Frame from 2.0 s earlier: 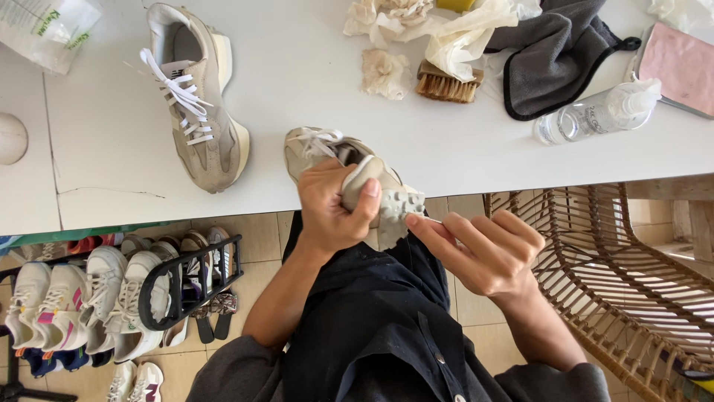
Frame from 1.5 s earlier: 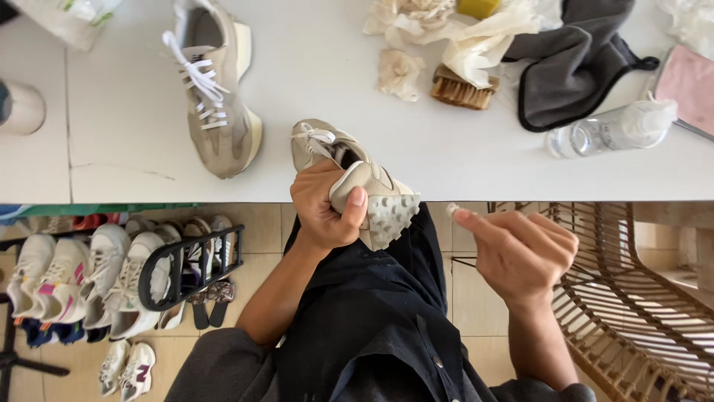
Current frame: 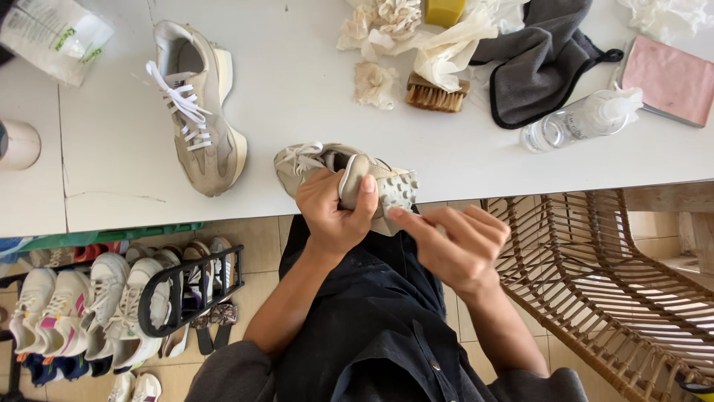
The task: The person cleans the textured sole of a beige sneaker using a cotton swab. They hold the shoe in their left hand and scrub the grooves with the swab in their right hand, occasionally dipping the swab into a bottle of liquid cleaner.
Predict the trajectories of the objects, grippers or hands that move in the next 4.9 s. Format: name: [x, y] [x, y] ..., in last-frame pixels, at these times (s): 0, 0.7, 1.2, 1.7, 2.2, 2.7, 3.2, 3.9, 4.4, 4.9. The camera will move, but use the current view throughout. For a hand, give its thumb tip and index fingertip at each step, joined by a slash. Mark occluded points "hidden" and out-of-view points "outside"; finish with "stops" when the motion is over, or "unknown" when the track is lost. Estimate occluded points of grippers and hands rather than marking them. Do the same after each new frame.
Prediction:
beige sneaker: [340, 175] [326, 174] [318, 168] [322, 167] [313, 143] stops
small white cotton wad: [389, 211] [397, 214] [425, 200] [383, 223] [374, 219] [387, 234] [409, 221] [433, 209] [433, 192] [431, 188]
left hand: [368, 176]/[355, 210] [359, 160]/[348, 200] [378, 198]/[351, 211] [376, 233]/[353, 230] [372, 232]/[374, 207] [392, 241]/[383, 232] [412, 221]/[409, 212] [428, 200]/[440, 195] [431, 189]/[430, 192] [431, 189]/[430, 186]
right hand: [420, 211]/[396, 214] [421, 215]/[407, 223] [441, 201]/[428, 205] [394, 220]/[386, 222] [383, 218]/[378, 214] [394, 237]/[396, 233] [419, 225]/[413, 218] [432, 211]/[441, 213] [435, 201]/[441, 191] [432, 191]/[433, 191]

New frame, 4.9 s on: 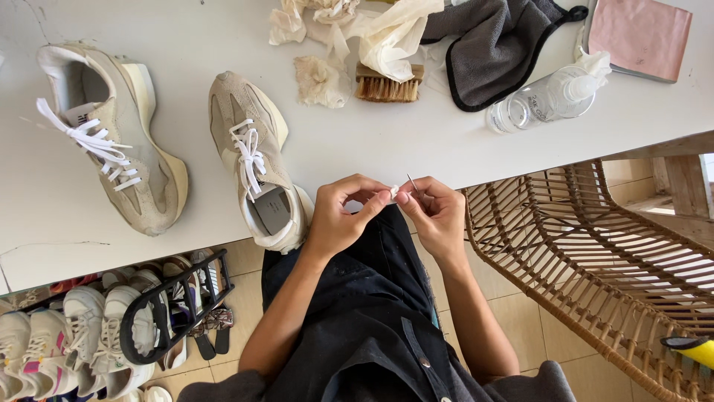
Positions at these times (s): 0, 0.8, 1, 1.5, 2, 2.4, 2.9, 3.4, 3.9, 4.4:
clear plastic bottle: [543, 100] [543, 100] [543, 100] [543, 100] [543, 100] [543, 100] [543, 100] [524, 134] [502, 169] [509, 165]
small white cotton wad: [394, 192] [380, 197] [377, 195] [380, 194] [389, 196] [390, 176] [443, 157] [475, 143] [443, 148] hidden
thin metal pick: [413, 185] [396, 185] [392, 184] [394, 183] [400, 181] [430, 161] [409, 122] stops
left hand: [393, 195]/[392, 192] [376, 196]/[376, 200] [381, 201]/[377, 195] [378, 195]/[380, 199] [389, 198]/[389, 198] [397, 182]/[395, 173] [451, 161]/[456, 155] [483, 149]/[485, 137] [463, 148]/[456, 144] [449, 153]/[445, 165]
right hand: [397, 193]/[398, 193] [392, 197]/[389, 200] [388, 198]/[385, 200] [389, 197]/[386, 195] [399, 198]/[393, 197] [420, 171]/[419, 155] [511, 136]/[547, 141] [499, 151]/[554, 110] [489, 182]/[510, 151] [482, 174]/[468, 154]

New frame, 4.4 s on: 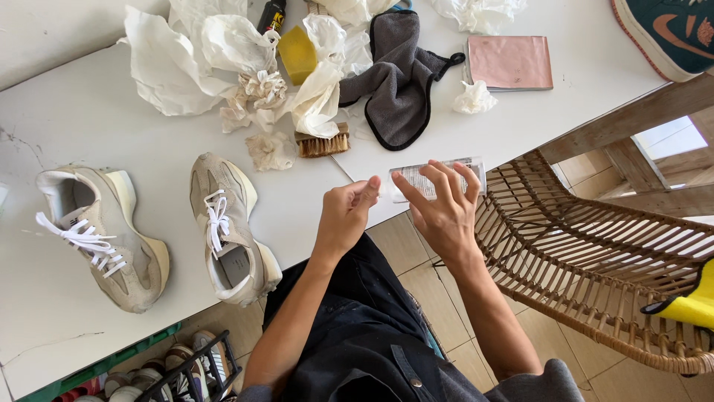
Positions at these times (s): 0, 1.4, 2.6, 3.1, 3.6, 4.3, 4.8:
clear plastic bottle: [435, 181] [396, 149] stops
small white cotton wad: hidden [332, 212] [314, 232] [306, 253] [311, 259] hidden hidden
thin metal pick: [343, 169] [349, 197] [325, 236] [321, 248] [316, 260] hidden hidden
left hand: [379, 183]/[384, 194] [345, 223]/[333, 209] [313, 236]/[317, 223] [300, 255]/[303, 246] [311, 264]/[307, 252] [324, 272]/[314, 259] [235, 337]/[224, 328]
right hand: [417, 194]/[395, 180] [357, 218]/[364, 206] [334, 240]/[324, 233] [321, 253]/[312, 255] [322, 261]/[317, 263] [320, 271]/[313, 277] [227, 329]/[213, 338]

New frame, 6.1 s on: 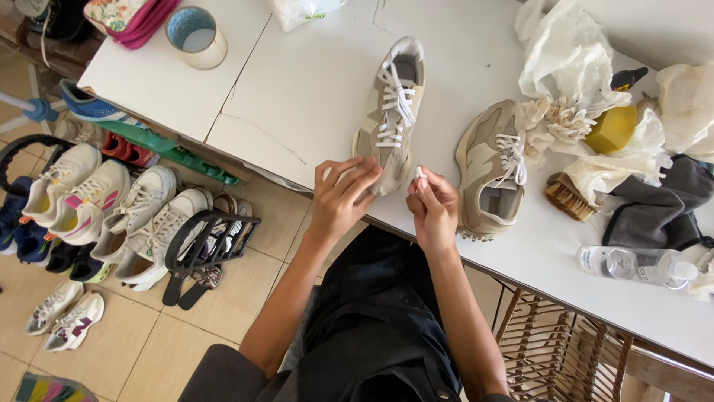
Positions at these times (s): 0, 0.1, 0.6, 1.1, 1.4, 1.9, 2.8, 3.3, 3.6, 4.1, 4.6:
beige sneaker: [389, 115] [392, 124] [369, 191] [397, 197] [398, 237] [436, 283] [443, 277] [448, 281] [439, 277] [445, 275] [441, 280]
small white cotton wad: [419, 172] [426, 179] [439, 208] [460, 206] [489, 241] [465, 249] [469, 246] [465, 225] [480, 241] [485, 232] [451, 234]
left hand: [381, 183]/[385, 170] [388, 194]/[387, 178] [300, 152]/[312, 132] [335, 164]/[359, 149] [386, 153]/[412, 159] [459, 205]/[475, 234] [478, 212]/[480, 234] [489, 206]/[483, 237] [478, 212]/[478, 236] [471, 218]/[481, 235] [468, 221]/[470, 239]
right hand: [421, 180]/[420, 166] [428, 187]/[428, 171] [439, 210]/[442, 202] [460, 209]/[462, 199] [489, 242]/[492, 234] [466, 251]/[464, 243] [473, 251]/[468, 241] [483, 225]/[472, 227] [492, 240]/[485, 242] [498, 232]/[491, 234] [473, 236]/[455, 238]

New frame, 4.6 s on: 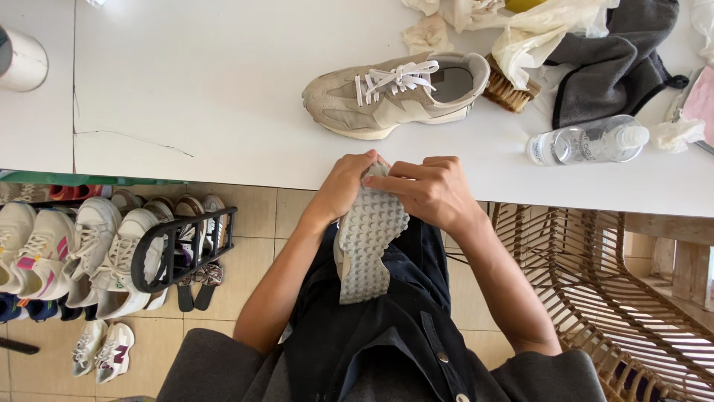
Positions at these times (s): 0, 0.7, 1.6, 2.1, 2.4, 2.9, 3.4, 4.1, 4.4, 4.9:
beige sneaker: [367, 234] [369, 228] [369, 223] [368, 220] [370, 226] [368, 230] [366, 229] [372, 225] stops
small white cotton wad: [364, 182] [405, 171] [367, 184] [412, 172] [388, 207] [369, 175] [350, 177] [403, 178] [405, 177] [412, 176]
left hand: [382, 160]/[396, 176] [385, 155]/[397, 179] [380, 153]/[399, 171] [390, 153]/[396, 179] [389, 140]/[394, 145] [378, 146]/[400, 157] [369, 131]/[394, 151] [381, 138]/[403, 160] [384, 141]/[405, 160] [384, 145]/[404, 161]
right hand: [388, 176]/[371, 185] [422, 167]/[409, 173] [389, 179]/[379, 186] [429, 166]/[419, 178] [391, 205]/[383, 205] [390, 174]/[374, 178] [369, 176]/[361, 181] [418, 173]/[408, 181] [417, 173]/[411, 182] [426, 171]/[423, 177]

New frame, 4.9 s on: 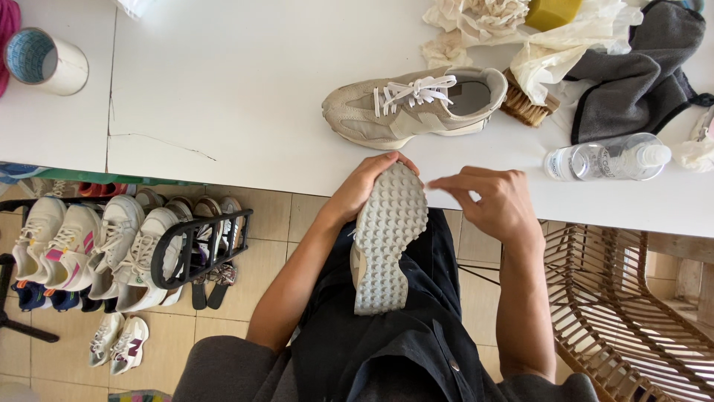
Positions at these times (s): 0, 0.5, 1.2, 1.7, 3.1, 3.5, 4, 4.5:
small white cotton wad: [426, 186] [368, 190] [429, 183] [429, 186] [405, 199] [361, 184] [411, 196] [439, 197]
left hand: [399, 155]/[418, 172] [379, 143]/[410, 164] [389, 140]/[418, 166] [391, 140]/[417, 164] [384, 162]/[406, 163] [375, 150]/[402, 169] [387, 153]/[412, 173] [384, 165]/[408, 170]
right hand: [440, 182]/[436, 189] [391, 185]/[380, 190] [442, 182]/[435, 187] [444, 185]/[434, 189] [411, 201]/[408, 197] [385, 178]/[370, 184] [435, 194]/[415, 200] [453, 192]/[445, 198]

